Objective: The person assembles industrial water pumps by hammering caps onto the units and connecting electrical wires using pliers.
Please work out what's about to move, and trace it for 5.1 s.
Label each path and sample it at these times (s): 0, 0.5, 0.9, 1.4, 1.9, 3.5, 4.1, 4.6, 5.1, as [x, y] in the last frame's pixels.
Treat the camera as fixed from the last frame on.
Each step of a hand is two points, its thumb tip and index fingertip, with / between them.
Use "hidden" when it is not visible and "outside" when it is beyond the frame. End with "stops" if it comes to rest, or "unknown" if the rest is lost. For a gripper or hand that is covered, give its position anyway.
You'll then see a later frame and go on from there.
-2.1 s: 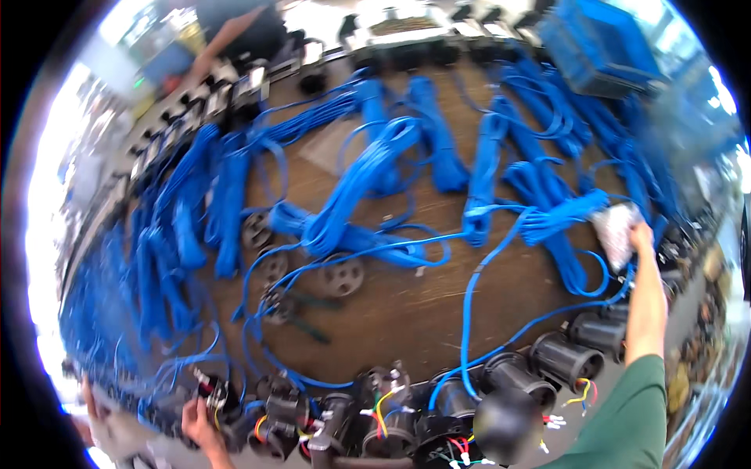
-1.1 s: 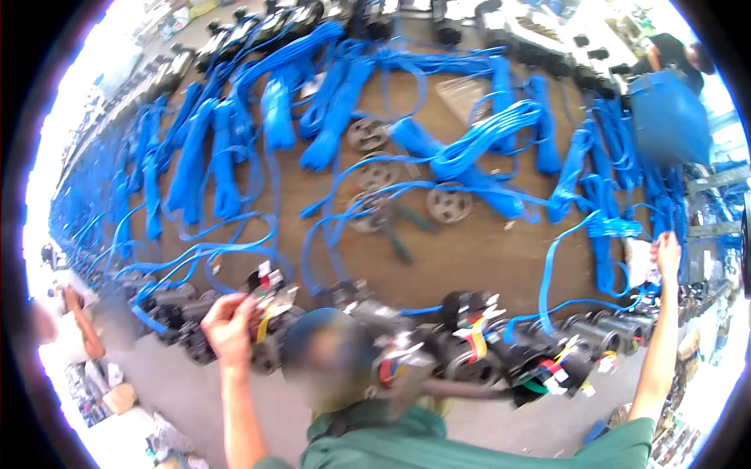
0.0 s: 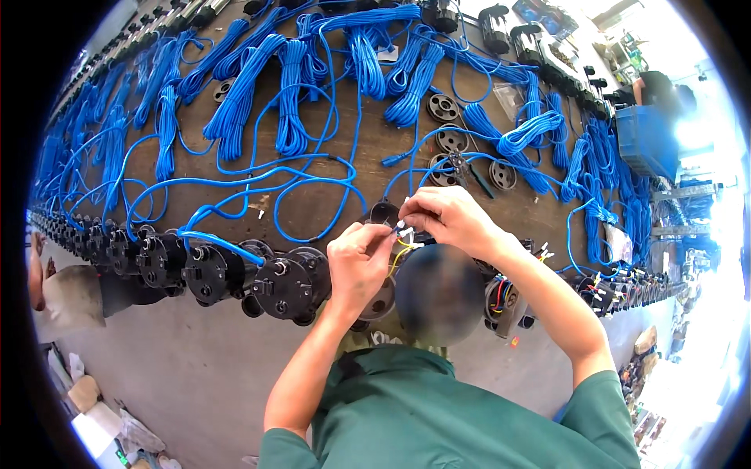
green-handled crimping pliers: [472, 174] [472, 174] [472, 174] [463, 172] [488, 191] [363, 219] [366, 217] [388, 213] [412, 196]
small white wire connector: [400, 225] [379, 216] [364, 215] [356, 221] [366, 216] hidden hidden hidden hidden
left hand: [387, 237]/[386, 233] [378, 229]/[375, 226] [367, 225]/[363, 213] [361, 230]/[354, 222] [365, 225]/[361, 219] [360, 232]/[360, 227] [374, 228]/[375, 224] [385, 222]/[386, 223] [390, 222]/[386, 222]
right hand: [407, 222]/[407, 216] [416, 220]/[431, 231] [554, 289]/[560, 283] [465, 205]/[483, 172] [477, 231]/[473, 213] [397, 235]/[402, 219] [401, 246]/[404, 225] [414, 253]/[408, 204] [437, 239]/[415, 201]

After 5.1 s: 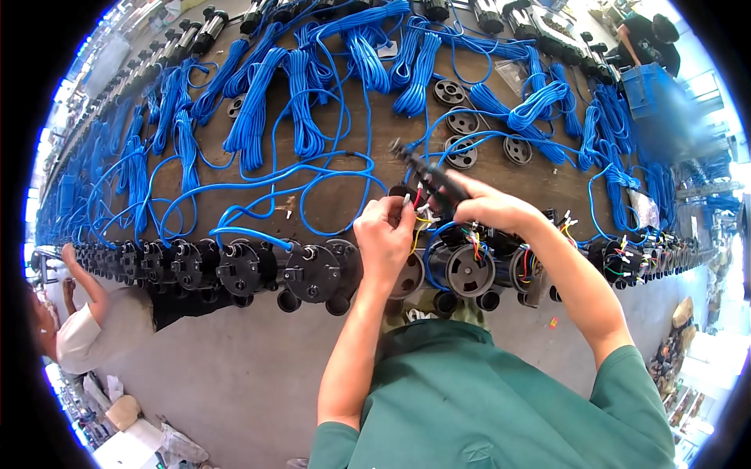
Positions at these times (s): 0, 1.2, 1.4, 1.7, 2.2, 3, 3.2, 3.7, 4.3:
green-handled crimping pliers: [429, 178] [480, 156] stops
black pump cap with blue cable: [404, 199] [405, 205] [404, 207] [405, 203] [406, 201] [404, 197] [390, 192] [386, 164] [406, 178]
left hand: [410, 204]/[406, 204] [405, 217]/[394, 191] [406, 216]/[395, 194] [402, 213]/[394, 200] [403, 213]/[396, 208] [383, 204]/[383, 186] [381, 201]/[382, 184] [375, 188]/[376, 183] [374, 193]/[376, 144]
right hand: [457, 215]/[432, 182] [405, 203]/[409, 208] [408, 216]/[404, 210] [420, 210]/[409, 197] [417, 219]/[412, 209] [428, 197]/[430, 189] [405, 207]/[411, 202] [412, 157]/[412, 138] [439, 140]/[419, 167]

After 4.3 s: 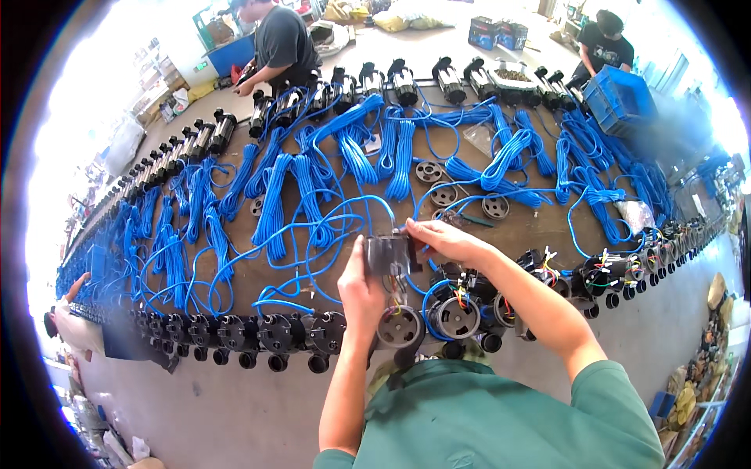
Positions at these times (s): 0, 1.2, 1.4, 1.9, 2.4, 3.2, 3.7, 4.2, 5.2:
steel hammer: [516, 314] [516, 314] [516, 314] [516, 314] [516, 314] [516, 314] [516, 314] [516, 314] [531, 306]
black pump cap with blue cable: [390, 254] [421, 291] [423, 292] [418, 305] [419, 302] [407, 322] [396, 328] [390, 333] [400, 327]
left hand: [368, 269]/[363, 234] [426, 324]/[414, 316] [417, 323]/[406, 314] [420, 337]/[382, 312] [410, 331]/[389, 307] [423, 345]/[377, 319] [406, 352]/[376, 314] [414, 342]/[380, 318] [398, 335]/[390, 308]
right hand: [407, 222]/[401, 244] [413, 259]/[407, 266] [415, 260]/[409, 268] [414, 267]/[411, 273] [414, 265]/[411, 271] [396, 301]/[398, 297] [390, 320]/[389, 313] [383, 325]/[382, 315] [562, 308]/[554, 282]

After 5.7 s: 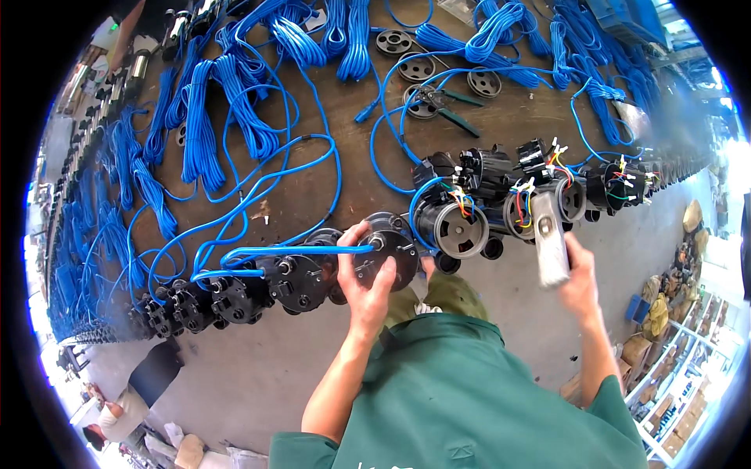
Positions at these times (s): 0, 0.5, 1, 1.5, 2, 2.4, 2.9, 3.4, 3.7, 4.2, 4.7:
steel hammer: [553, 240] [464, 261] [465, 256] [475, 268] [406, 288] [475, 269] [382, 292] [427, 279] [385, 270] [488, 269] [472, 305]
black pump cap with blue cable: [385, 258] [387, 257] [385, 258] [388, 253] [391, 248] [397, 247] [398, 246] [387, 248] [390, 246] [390, 249] [388, 254]
left hand: [392, 263]/[365, 227] [391, 260]/[367, 225] [390, 260]/[367, 225] [397, 253]/[376, 223] [425, 265]/[375, 222] [423, 263]/[374, 222] [418, 258]/[370, 218] [417, 264]/[370, 221] [420, 261]/[371, 217] [408, 276]/[387, 258] [414, 266]/[398, 248]
right hand: [543, 258]/[551, 245] [462, 293]/[465, 289] [462, 289]/[465, 287] [465, 289]/[469, 269] [429, 301]/[437, 281] [461, 277]/[472, 263] [411, 299]/[414, 280] [436, 308]/[455, 298] [411, 294]/[428, 284] [483, 296]/[486, 299] [460, 319]/[458, 300]

